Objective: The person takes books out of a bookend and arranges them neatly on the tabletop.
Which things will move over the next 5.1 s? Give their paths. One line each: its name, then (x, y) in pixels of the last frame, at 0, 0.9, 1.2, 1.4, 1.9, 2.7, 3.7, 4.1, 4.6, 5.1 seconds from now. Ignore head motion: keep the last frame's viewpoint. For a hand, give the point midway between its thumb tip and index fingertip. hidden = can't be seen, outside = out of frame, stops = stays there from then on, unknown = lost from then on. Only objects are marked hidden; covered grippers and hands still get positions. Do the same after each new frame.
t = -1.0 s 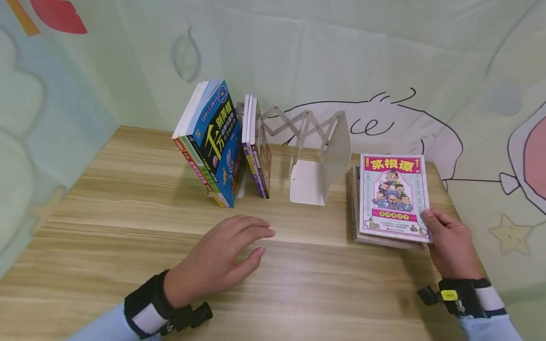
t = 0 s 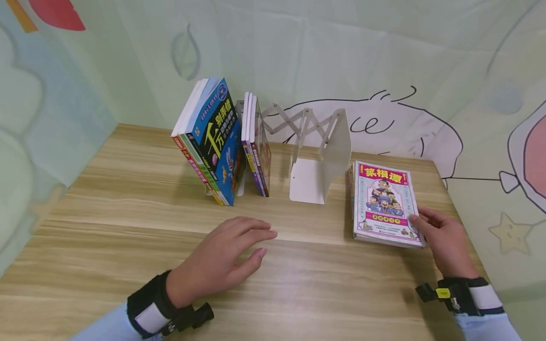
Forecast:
right hand: (401, 209) (373, 214) (345, 224) (332, 230) (311, 241) (310, 248) (319, 254) stops

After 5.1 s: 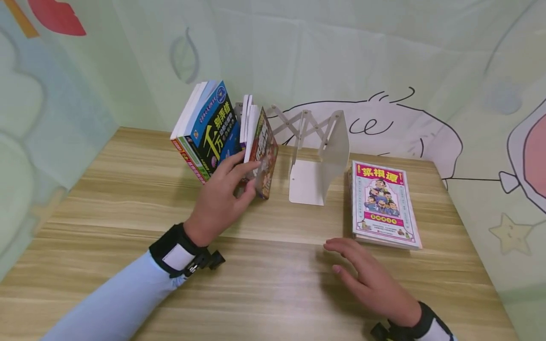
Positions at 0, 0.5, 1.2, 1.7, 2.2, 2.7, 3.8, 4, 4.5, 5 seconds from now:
dark red Sherlock Holmes book: (264, 152) (270, 161) (262, 171) (269, 200) (294, 248) (300, 254) (348, 210) (363, 199) (397, 186) (387, 198)
left hand: (246, 173) (245, 185) (235, 194) (238, 219) (260, 259) (263, 263) (260, 242) stops
right hand: (317, 254) (314, 254) (314, 254) (317, 250) (317, 252) (324, 261) (359, 231) (373, 222) (408, 209) (407, 208)

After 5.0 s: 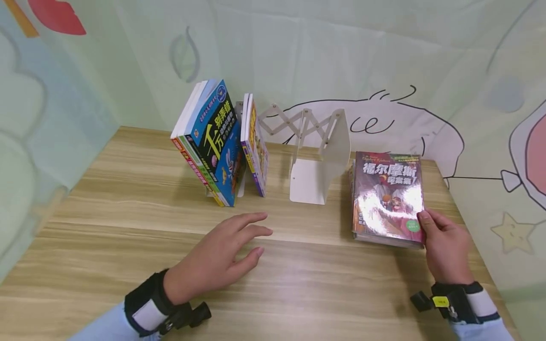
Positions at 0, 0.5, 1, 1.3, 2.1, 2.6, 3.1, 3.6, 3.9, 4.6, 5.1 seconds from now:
left hand: (258, 241) (258, 241) (260, 240) (259, 238) (259, 232) (259, 231) (253, 206) (248, 149) (245, 137) (244, 147) (251, 163)
right hand: (408, 207) (407, 206) (413, 209) (403, 202) (321, 236) (310, 242) (308, 247) (304, 251) stops

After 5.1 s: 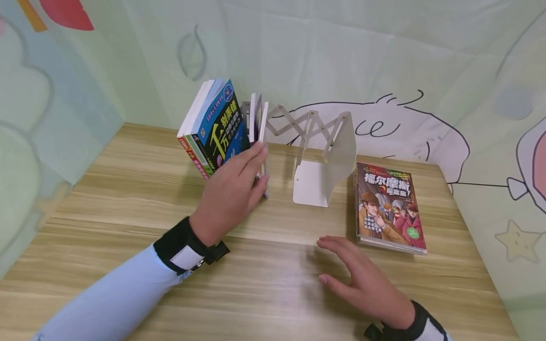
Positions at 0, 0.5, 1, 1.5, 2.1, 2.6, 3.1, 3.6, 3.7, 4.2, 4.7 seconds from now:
lavender book with orange title banner: (264, 145) (278, 161) (269, 165) (263, 170) (270, 201) (302, 267) (307, 273) (294, 258) (297, 255) (358, 218) (406, 176)
left hand: (257, 164) (251, 176) (248, 184) (237, 192) (238, 225) (264, 281) (265, 291) (257, 269) (254, 263) (253, 232) (255, 231)
right hand: (307, 257) (307, 258) (307, 259) (310, 259) (317, 250) (333, 241) (331, 256) (333, 257) (335, 257) (360, 237) (412, 209)

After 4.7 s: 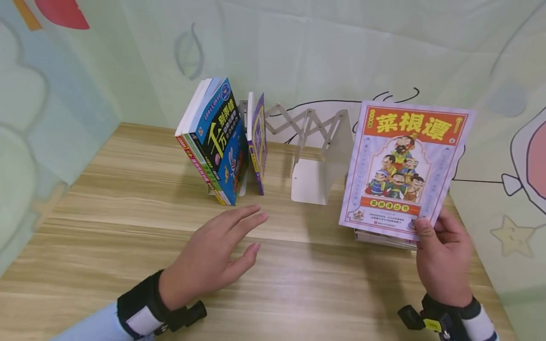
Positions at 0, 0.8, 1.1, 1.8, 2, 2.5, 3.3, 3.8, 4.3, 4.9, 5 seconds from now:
lavender book with orange title banner: (402, 172) (391, 197) (391, 197) (387, 200) stops
left hand: (254, 229) (256, 234) (255, 235) (256, 237) (255, 235) (256, 232) (257, 230) (243, 184) (247, 142) (253, 161) (250, 163)
right hand: (408, 206) (408, 208) (408, 209) (409, 211) (398, 211) (343, 217) (309, 241) (307, 246) (307, 248) stops

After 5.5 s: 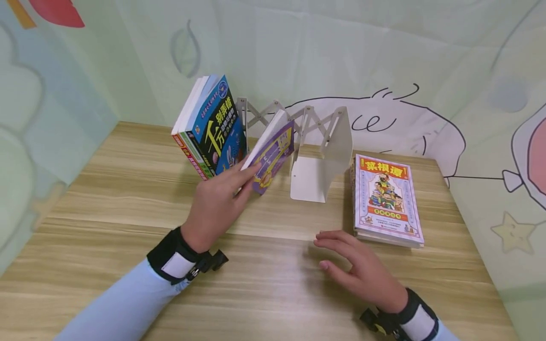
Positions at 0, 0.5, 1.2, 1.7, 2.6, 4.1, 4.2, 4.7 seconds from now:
purple and yellow book: (271, 154) (266, 168) (278, 206) (301, 259) (361, 209) (389, 198) stops
left hand: (248, 175) (239, 188) (239, 222) (251, 271) (254, 245) stops
right hand: (306, 253) (306, 252) (313, 243) (317, 243) (365, 222) (408, 203) (409, 204) (403, 208)

